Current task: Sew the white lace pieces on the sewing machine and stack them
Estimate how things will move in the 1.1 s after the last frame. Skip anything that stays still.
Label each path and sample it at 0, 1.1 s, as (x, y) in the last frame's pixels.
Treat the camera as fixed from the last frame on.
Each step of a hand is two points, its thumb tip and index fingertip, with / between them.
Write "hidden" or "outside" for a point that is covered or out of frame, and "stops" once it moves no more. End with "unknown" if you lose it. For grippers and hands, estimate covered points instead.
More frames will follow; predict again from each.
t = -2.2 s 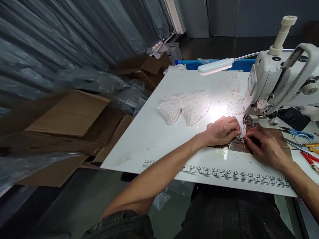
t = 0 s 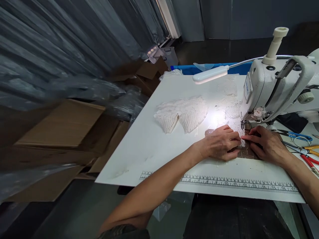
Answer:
white lace piece: (237, 133) (234, 123)
left hand: (240, 150)/(238, 145) (238, 145)/(241, 134)

